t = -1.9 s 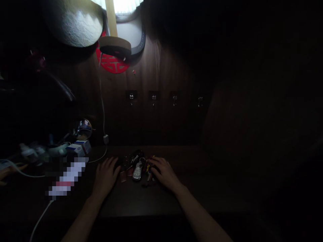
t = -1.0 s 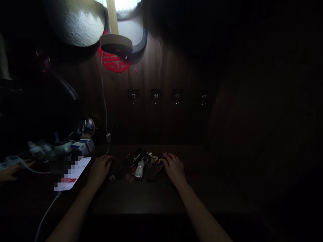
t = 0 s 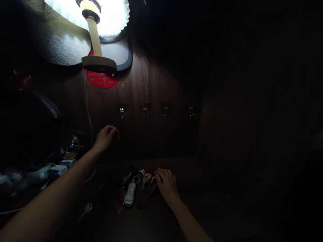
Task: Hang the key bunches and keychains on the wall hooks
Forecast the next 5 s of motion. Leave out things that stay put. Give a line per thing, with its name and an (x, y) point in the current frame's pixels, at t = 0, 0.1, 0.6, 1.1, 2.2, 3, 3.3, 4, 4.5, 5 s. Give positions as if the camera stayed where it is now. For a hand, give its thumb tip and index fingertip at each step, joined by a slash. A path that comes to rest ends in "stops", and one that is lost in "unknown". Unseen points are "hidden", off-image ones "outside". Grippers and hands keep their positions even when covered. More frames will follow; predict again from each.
small key ring with yellow tag: (118, 134) (120, 125) (123, 122) stops
small dark key ring: hidden hidden hidden hidden hidden hidden (138, 176) (144, 177) (144, 178) (142, 180)
left hand: (116, 128)/(117, 130) (117, 120)/(119, 122) (120, 117)/(121, 119) (120, 121)/(121, 123) (101, 175)/(105, 171) (108, 176)/(110, 174) (134, 175)/(136, 173) (143, 181)/(142, 172) (140, 182)/(144, 175) (139, 181)/(144, 175)
right hand: (157, 175)/(153, 175) (157, 174)/(154, 175) (158, 173)/(154, 176) (157, 173)/(154, 176) (157, 174)/(155, 175) (154, 174)/(151, 173) (139, 185)/(139, 177) (147, 180)/(144, 175) (149, 179)/(146, 176) (145, 182)/(143, 182)

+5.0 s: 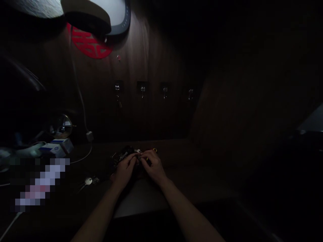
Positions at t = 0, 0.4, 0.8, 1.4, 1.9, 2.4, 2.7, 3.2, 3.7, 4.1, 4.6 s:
small dark key ring: (139, 157) (141, 155) (128, 132) (118, 99) (118, 101) hidden hidden hidden hidden hidden hidden
left hand: (136, 157)/(140, 153) (137, 159)/(139, 153) (127, 131)/(128, 131) (117, 96)/(118, 96) (113, 112)/(113, 111) (106, 153)/(108, 151) (102, 163)/(107, 160) (105, 181)/(109, 169) (114, 165)/(113, 162) (124, 148)/(125, 152) (135, 152)/(134, 158)
right hand: (142, 159)/(140, 159) (144, 157)/(141, 157) (146, 154)/(143, 151) (147, 154)/(142, 151) (146, 155)/(141, 154) (145, 157)/(139, 157) (144, 157)/(140, 158) (144, 158)/(139, 158) (144, 157)/(139, 158) (143, 157)/(139, 156) (139, 162)/(135, 157)

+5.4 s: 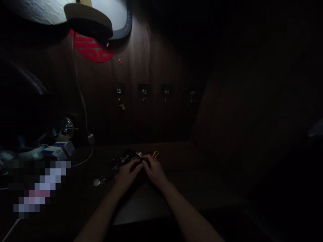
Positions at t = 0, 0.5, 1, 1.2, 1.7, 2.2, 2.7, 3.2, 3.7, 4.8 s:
small dark key ring: (142, 161) (141, 162) (128, 128) (120, 107) (120, 101) (121, 103) (119, 106) hidden hidden hidden
left hand: (142, 165)/(143, 162) (138, 163)/(139, 162) (126, 125)/(126, 126) (118, 104)/(117, 105) (119, 97)/(119, 98) (118, 106)/(120, 98) (119, 116)/(117, 102) (119, 137)/(121, 128) (110, 158)/(114, 154) (104, 174)/(106, 170)
right hand: (143, 162)/(140, 159) (143, 163)/(140, 160) (145, 160)/(142, 152) (143, 161)/(140, 155) (143, 161)/(138, 158) (143, 161)/(138, 159) (143, 161)/(139, 160) (144, 161)/(139, 160) (143, 162)/(138, 162) (133, 174)/(127, 170)

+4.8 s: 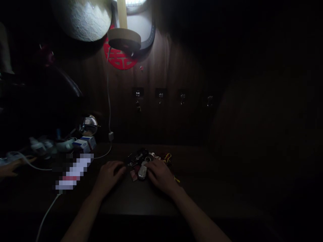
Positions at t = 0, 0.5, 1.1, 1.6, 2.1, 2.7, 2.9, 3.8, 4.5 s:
small dark key ring: hidden hidden hidden (143, 156) (142, 158) (140, 159) (140, 159) (143, 158) (147, 130)
keychain with large silver fob: (143, 171) hidden hidden hidden hidden hidden hidden hidden (152, 166)
left hand: (124, 168)/(124, 165) (122, 170)/(122, 169) (132, 153)/(132, 156) (143, 160)/(143, 154) (140, 160)/(142, 158) (137, 157)/(138, 161) (138, 158)/(139, 161) (138, 158)/(139, 158) (127, 152)/(128, 151)
right hand: (149, 171)/(144, 167) (135, 176)/(134, 172) (145, 160)/(143, 153) (146, 156)/(143, 153) (145, 158)/(143, 162) (145, 161)/(141, 157) (142, 164)/(140, 160) (146, 161)/(144, 162) (149, 125)/(150, 128)

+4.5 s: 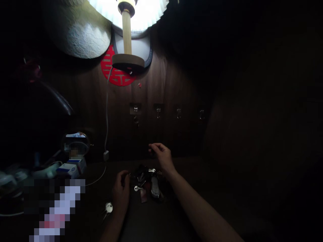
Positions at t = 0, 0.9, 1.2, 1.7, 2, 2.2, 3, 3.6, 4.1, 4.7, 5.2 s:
small dark key ring: (150, 149) (135, 120) (135, 121) (135, 118) hidden hidden hidden hidden hidden hidden hidden
left hand: (128, 175)/(128, 173) (128, 174)/(129, 172) (128, 174)/(129, 172) (127, 175)/(127, 173) (127, 175)/(127, 174) (129, 176)/(128, 173) (111, 195)/(114, 189) (123, 197)/(123, 199) (135, 179)/(133, 180) (140, 183)/(140, 183) (142, 187)/(142, 186)
right hand: (152, 144)/(152, 146) (135, 119)/(135, 117) (137, 124)/(137, 118) (146, 159)/(142, 154) (154, 179)/(147, 176) (157, 186)/(149, 185) (156, 186)/(150, 188) (156, 186)/(150, 188) (154, 183)/(148, 180) (149, 187)/(143, 180) (153, 183)/(148, 177)

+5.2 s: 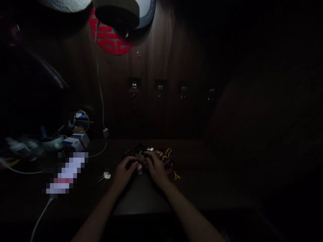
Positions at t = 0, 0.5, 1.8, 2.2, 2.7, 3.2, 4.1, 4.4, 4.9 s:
bunch of dull metal keys: (141, 157) (140, 158) (135, 100) (134, 99) (133, 101) stops
bunch of round-headed silver keys: (106, 176) (106, 176) (106, 176) (106, 176) (106, 176) (106, 176) (106, 176) (106, 176) (123, 169)
left hand: (137, 162)/(138, 161) (137, 162)/(137, 162) (137, 94)/(136, 93) (132, 101)/(133, 95) (131, 128)/(134, 123) (124, 151)/(129, 148) (101, 168)/(106, 163) (107, 172)/(109, 164) (116, 168)/(119, 168)

